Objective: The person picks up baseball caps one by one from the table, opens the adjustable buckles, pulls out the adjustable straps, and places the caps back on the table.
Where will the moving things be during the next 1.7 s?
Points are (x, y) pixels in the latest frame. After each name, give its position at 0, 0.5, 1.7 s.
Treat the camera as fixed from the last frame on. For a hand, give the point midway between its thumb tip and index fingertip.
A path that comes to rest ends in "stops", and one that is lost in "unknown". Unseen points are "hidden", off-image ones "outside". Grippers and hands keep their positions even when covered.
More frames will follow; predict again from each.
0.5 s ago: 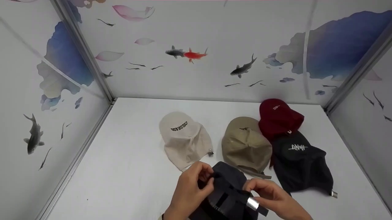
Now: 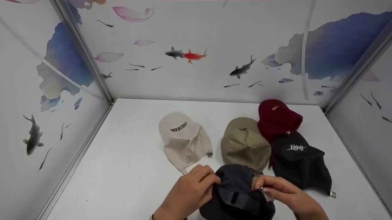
left hand: (217, 182) (221, 189) unknown
right hand: (262, 189) (250, 173) unknown

